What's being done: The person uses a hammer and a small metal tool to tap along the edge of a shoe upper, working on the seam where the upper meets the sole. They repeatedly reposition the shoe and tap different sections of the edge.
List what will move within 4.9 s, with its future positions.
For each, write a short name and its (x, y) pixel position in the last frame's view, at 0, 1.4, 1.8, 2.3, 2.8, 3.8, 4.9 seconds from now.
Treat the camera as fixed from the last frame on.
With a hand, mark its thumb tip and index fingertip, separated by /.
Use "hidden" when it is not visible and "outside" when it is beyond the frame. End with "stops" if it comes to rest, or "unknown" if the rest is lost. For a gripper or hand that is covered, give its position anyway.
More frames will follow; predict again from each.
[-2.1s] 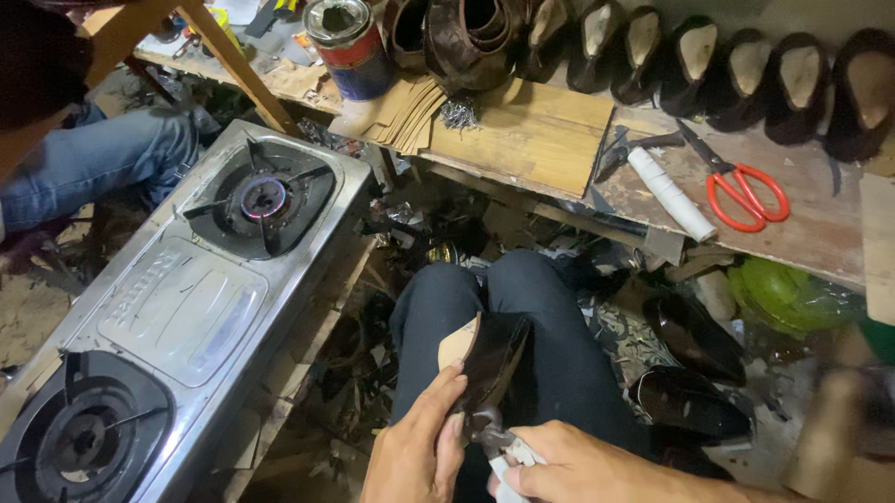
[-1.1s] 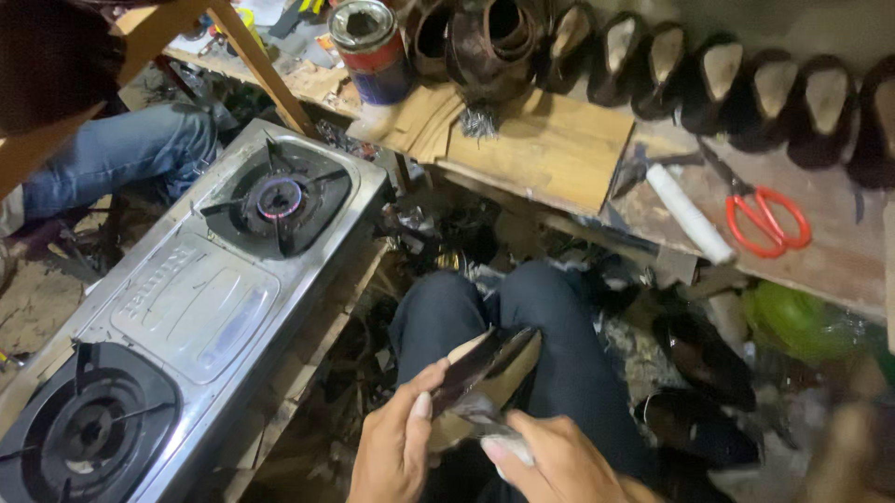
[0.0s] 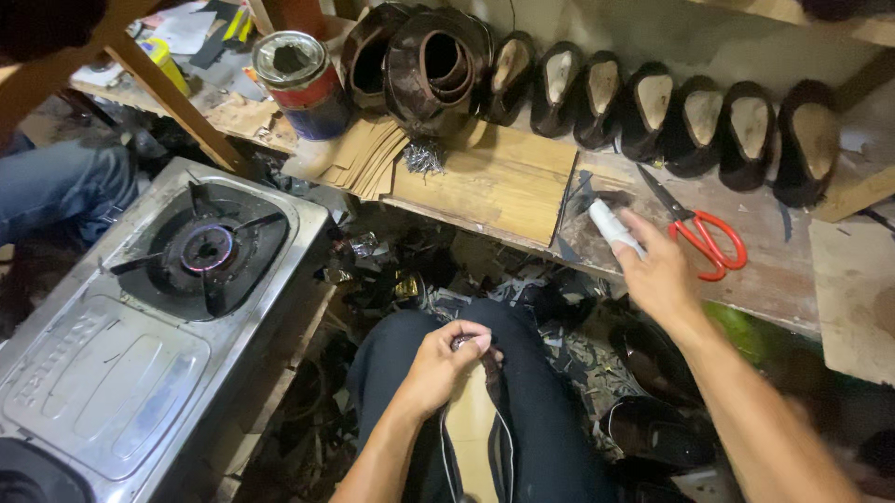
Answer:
dark brown shoe on a wooden last: (477, 426) (473, 422) (472, 417) (471, 405) (472, 412) (474, 415) (441, 463)
hammer with white-wrapped handle: (615, 233) (688, 378) (749, 330) (527, 362) (561, 380) (564, 397) (545, 416)
left hand: (484, 341)/(488, 337) (451, 317)/(483, 344) (452, 316)/(485, 346) (452, 312)/(487, 341) (452, 316)/(486, 344) (458, 314)/(487, 340) (390, 387)/(439, 407)
right hand: (618, 246)/(629, 211) (608, 420)/(601, 368) (691, 371)/(653, 350) (546, 390)/(553, 349) (553, 413)/(555, 378) (552, 429)/(558, 392) (548, 449)/(547, 413)

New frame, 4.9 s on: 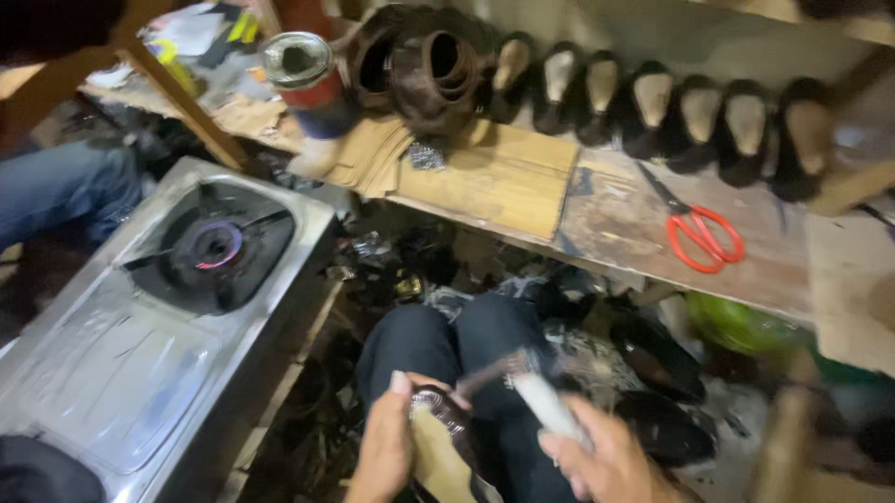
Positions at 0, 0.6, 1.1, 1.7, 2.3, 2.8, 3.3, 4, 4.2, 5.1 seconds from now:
dark brown shoe on a wooden last: (447, 450) (444, 466) (439, 447) (514, 413) (483, 414) (507, 463) (498, 462) (502, 457) (505, 459) (525, 448)
metal pincers with white-wrapped handles: hidden outside hidden hidden hidden hidden hidden hidden hidden (592, 468)
hammer with white-wrapped handle: (548, 405) (648, 250) stops
left hand: (397, 377)/(445, 396) (382, 389)/(429, 399) (370, 370)/(411, 378) (402, 330)/(448, 309) (404, 329)/(455, 328) (454, 427)/(467, 364) (514, 489)/(480, 372) (505, 488)/(480, 372) (516, 483)/(486, 375) (541, 464)/(518, 370)
right hand: (551, 436)/(550, 402) (595, 350)/(597, 330) outside (493, 451)/(484, 422) (465, 446)/(463, 411) (505, 486)/(502, 399) (525, 454)/(501, 391) (511, 478)/(482, 403) (513, 477)/(490, 402) outside/(593, 501)

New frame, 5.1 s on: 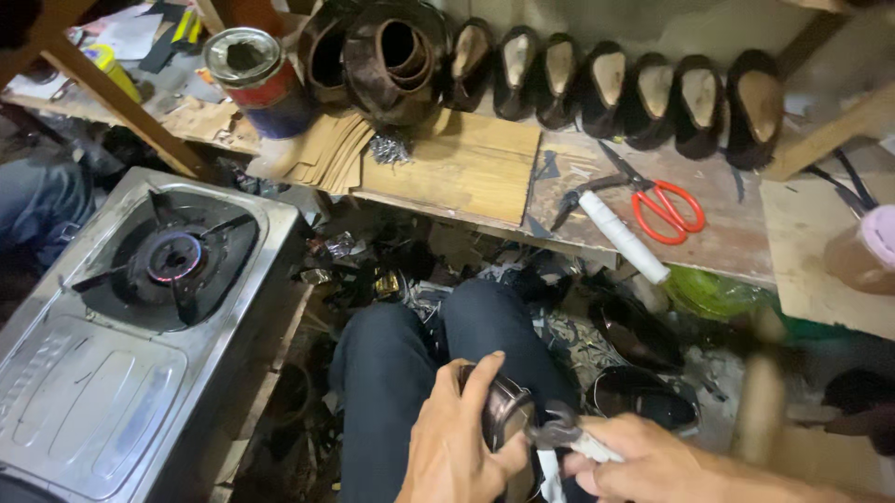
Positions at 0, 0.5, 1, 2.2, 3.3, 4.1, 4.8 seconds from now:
dark brown shoe on a wooden last: (503, 426) (475, 424) (456, 403) outside (492, 401) (458, 404) (464, 421)
metal pincers with white-wrapped handles: (571, 440) (543, 405) (458, 195) outside (559, 424) (531, 423) (529, 442)
left hand: (520, 440)/(492, 351) (481, 410)/(453, 340) (471, 408)/(427, 332) (573, 483)/(594, 456) (510, 431)/(486, 345) (456, 388)/(437, 329) (452, 436)/(453, 369)
right hand: (597, 476)/(574, 471) (531, 414)/(535, 402) (453, 202)/(454, 204) outside (545, 441)/(538, 415) (527, 432)/(510, 429) (541, 457)/(518, 459)

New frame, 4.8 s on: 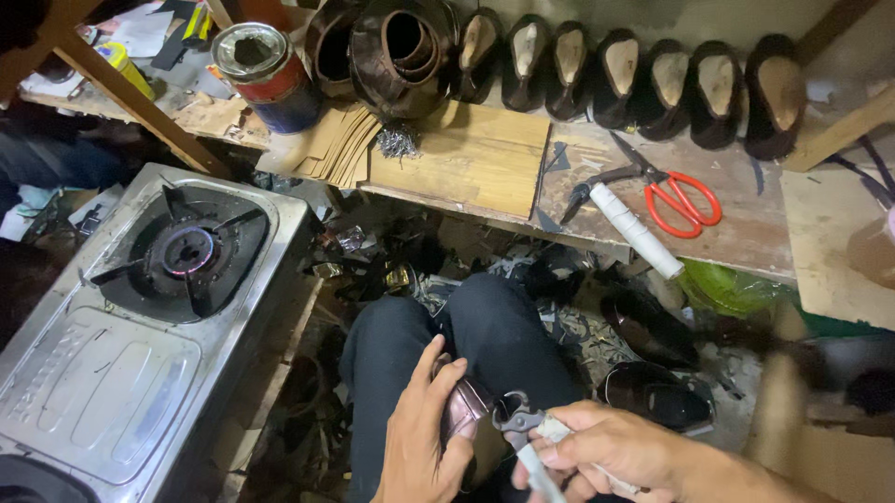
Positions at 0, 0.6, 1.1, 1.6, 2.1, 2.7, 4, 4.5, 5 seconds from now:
dark brown shoe on a wooden last: (470, 416) (468, 411) (471, 426) (469, 422) (453, 417) (477, 418) (471, 398) (502, 462) (497, 400)
metal pincers with white-wrapped handles: (536, 439) (508, 445) (523, 455) (538, 435) (507, 438) (541, 431) (519, 416) (546, 428) (571, 439)
left hand: (458, 431)/(458, 365) (466, 427)/(445, 369) (473, 442)/(452, 381) (485, 437)/(457, 377) (461, 423)/(439, 368) (489, 438)/(465, 361) (479, 426)/(444, 340) (445, 428)/(451, 394) (500, 439)/(471, 350)
right hand: (547, 455)/(525, 455) (505, 444)/(490, 437) (524, 484)/(510, 484) (534, 449)/(511, 444) (501, 455)/(484, 449) (540, 451)/(503, 414) (529, 441)/(510, 391) (580, 486)/(561, 455) (580, 459)/(556, 436)

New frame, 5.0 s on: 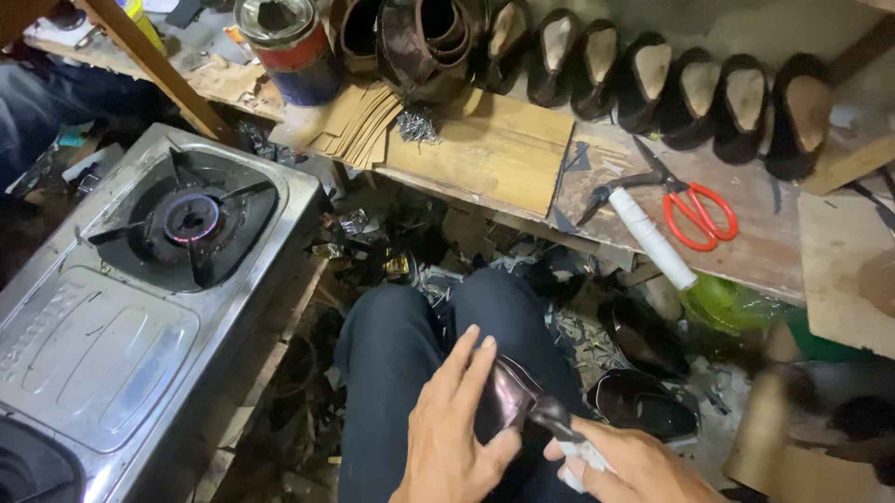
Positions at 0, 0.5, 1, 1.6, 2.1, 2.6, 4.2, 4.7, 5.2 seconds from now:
dark brown shoe on a wooden last: (508, 401) (524, 410) (511, 408) (527, 473) (535, 463) (518, 405) (160, 238) (443, 333) (440, 337)
metal pincers with white-wrapped handles: (572, 444) (587, 443) (572, 425) (598, 458) (620, 487) (625, 411) hidden (507, 415) (483, 376)
left hand: (507, 440)/(485, 348) (533, 447)/(508, 352) (514, 440)/(504, 351) (510, 492)/(505, 421) (518, 481)/(520, 430) (516, 439)/(516, 377) (180, 315)/(107, 253) (420, 367)/(411, 320) (426, 373)/(431, 328)
right hand: (581, 465)/(557, 440) (593, 464)/(569, 457) (586, 446)/(565, 397) (615, 495)/(591, 452) (615, 488)/(594, 443) (620, 416)/(605, 392) (489, 392)/(482, 366) (498, 427)/(488, 393) (488, 391)/(475, 350)

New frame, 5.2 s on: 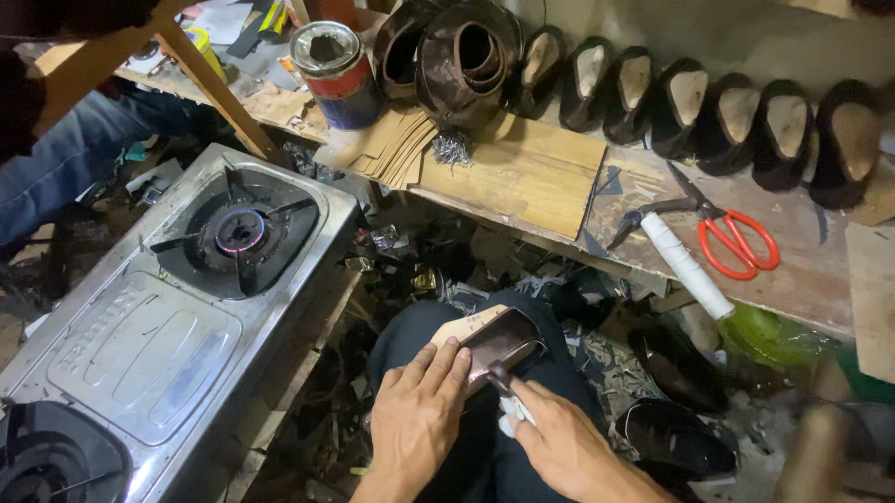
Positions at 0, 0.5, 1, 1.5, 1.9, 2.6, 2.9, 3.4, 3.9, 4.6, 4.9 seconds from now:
dark brown shoe on a wooden last: (468, 359) (483, 356) (488, 355) (491, 349) (490, 353) (466, 365) (468, 363) (473, 362) (487, 354) stops
metal pincers with white-wrapped handles: (510, 401) (512, 397) (533, 398) (541, 379) (588, 405) (497, 446) (472, 443) (473, 413) (485, 419) (512, 410) (508, 393)
left hand: (453, 394)/(460, 350) (472, 388)/(472, 341) (493, 370)/(486, 329) (500, 356)/(486, 321) (487, 360)/(480, 311) (409, 386)/(412, 349) (427, 417)/(422, 375) (426, 389)/(427, 359) (459, 382)/(463, 348) (470, 374)/(468, 345) (460, 383)/(465, 342)
right hand: (515, 417)/(503, 374) (529, 426)/(524, 385) (539, 412)/(525, 392) (555, 407)/(547, 358) (556, 391)/(563, 368) (503, 448)/(489, 441) (482, 459)/(461, 436) (491, 445)/(476, 397) (503, 442)/(491, 397) (516, 421)/(520, 416) (514, 406)/(523, 400)

